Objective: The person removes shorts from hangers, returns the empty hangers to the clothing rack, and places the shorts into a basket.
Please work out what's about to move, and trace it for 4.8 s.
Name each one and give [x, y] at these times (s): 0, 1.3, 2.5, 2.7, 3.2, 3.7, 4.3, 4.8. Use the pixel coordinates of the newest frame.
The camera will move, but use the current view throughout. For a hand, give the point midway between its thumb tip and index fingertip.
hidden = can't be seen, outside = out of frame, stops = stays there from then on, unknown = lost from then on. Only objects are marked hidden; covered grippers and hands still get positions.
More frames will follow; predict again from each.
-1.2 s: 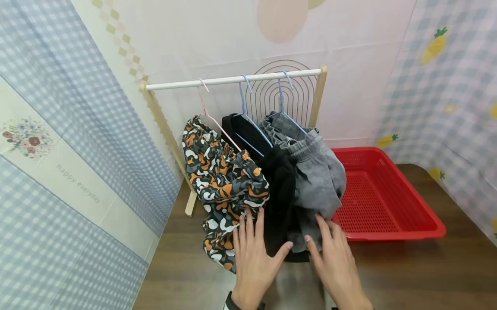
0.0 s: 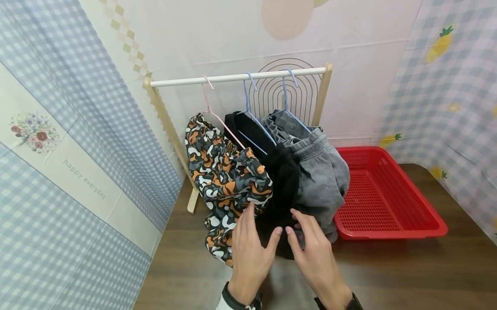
orange and black camouflage shorts: [224, 183] [224, 183] [224, 183] [205, 173] [203, 170] [202, 171] [199, 166] [194, 163]
left hand: [267, 215] [253, 188] [244, 157] [245, 155] [246, 147] [246, 146] [244, 140] [242, 135]
right hand: [291, 219] [279, 194] [268, 175] [267, 176] [258, 174] [256, 172] [253, 165] [251, 158]

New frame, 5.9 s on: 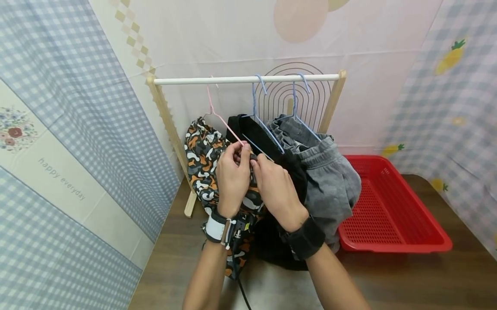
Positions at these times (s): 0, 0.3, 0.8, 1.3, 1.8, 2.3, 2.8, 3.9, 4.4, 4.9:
orange and black camouflage shorts: [209, 173] [210, 176] [213, 180] [219, 185] [226, 191] [228, 195] [232, 200] [243, 207] [244, 210] [248, 210]
pink wire hanger: [221, 120] [221, 124] [226, 130] [230, 136] [235, 149] [239, 156] [242, 161] [254, 173] [258, 177] [259, 178]
left hand: [249, 143] [250, 149] [256, 158] [264, 168] [274, 182] [281, 195] [290, 207] [301, 216] stops
right hand: [257, 167] [258, 173] [264, 183] [270, 189] [278, 192] [281, 204] [284, 211] [302, 230] [308, 237] [310, 238]

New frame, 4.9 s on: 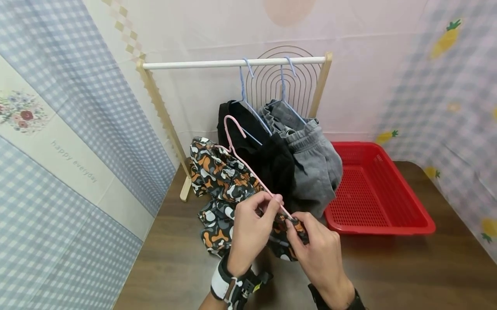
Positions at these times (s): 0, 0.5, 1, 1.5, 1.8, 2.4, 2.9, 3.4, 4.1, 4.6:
orange and black camouflage shorts: [231, 193] [231, 194] [233, 199] [233, 207] [235, 209] [238, 212] [236, 212] [235, 211] [234, 212] [230, 211]
pink wire hanger: [241, 161] [240, 162] [244, 173] [245, 184] [242, 189] [244, 193] [240, 193] [239, 194] [236, 197] [230, 197]
left hand: [284, 201] [280, 201] [281, 206] [284, 212] [287, 213] [287, 214] [280, 213] [278, 211] [272, 211] [265, 210]
right hand: [291, 220] [293, 226] [296, 236] [300, 239] [304, 238] [312, 241] [316, 247] [316, 247] [309, 248] [308, 250]

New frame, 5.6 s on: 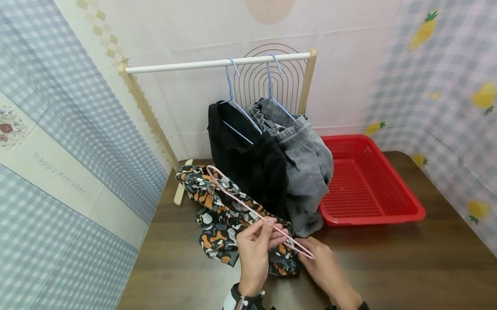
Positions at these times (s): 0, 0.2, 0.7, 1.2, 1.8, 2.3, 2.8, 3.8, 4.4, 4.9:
orange and black camouflage shorts: [229, 219] [229, 219] [231, 220] [229, 220] [239, 226] [243, 226] [243, 228] [251, 226] [247, 229] [247, 229]
pink wire hanger: [237, 201] [237, 203] [242, 202] [241, 200] [244, 207] [250, 209] [254, 214] [260, 208] [277, 212] [292, 217]
left hand: [276, 219] [277, 221] [282, 222] [276, 217] [220, 195] [225, 190] [222, 195] [229, 205] stops
right hand: [299, 247] [307, 240] [293, 240] [294, 245] [299, 252] [307, 253] [315, 258] [324, 240] [360, 247] [392, 257]

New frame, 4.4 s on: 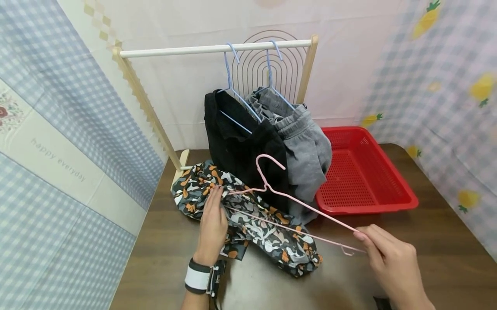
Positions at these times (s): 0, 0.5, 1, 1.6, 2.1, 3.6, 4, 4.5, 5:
pink wire hanger: [276, 202] [291, 207] [303, 207] [312, 209] [321, 212] [296, 188] [286, 184] [274, 175] [255, 163]
left hand: [222, 195] [224, 196] [226, 199] [229, 199] [237, 205] [218, 176] [219, 174] [221, 169] [228, 167]
right hand: [358, 235] [389, 244] [407, 247] [418, 250] [433, 252] [387, 247] [374, 239] [353, 234] [323, 223]

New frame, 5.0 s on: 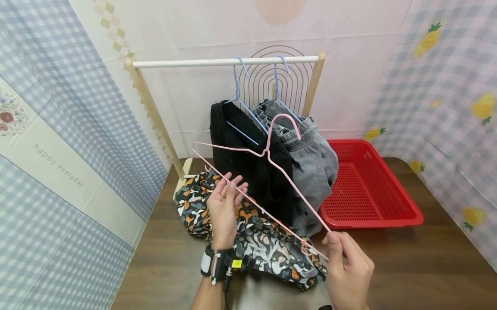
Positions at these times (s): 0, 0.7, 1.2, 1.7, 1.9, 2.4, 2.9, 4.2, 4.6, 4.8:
pink wire hanger: [262, 173] [250, 161] [241, 150] [234, 140] [230, 133] [226, 128] [220, 123] [214, 110] [217, 109] [219, 110]
left hand: [234, 176] [239, 174] [239, 169] [236, 162] [235, 158] [235, 156] [231, 156] [237, 153] [242, 155] [245, 156]
right hand: [330, 236] [300, 222] [284, 202] [272, 184] [267, 173] [256, 160] [249, 148] [249, 130] [253, 135] [255, 138]

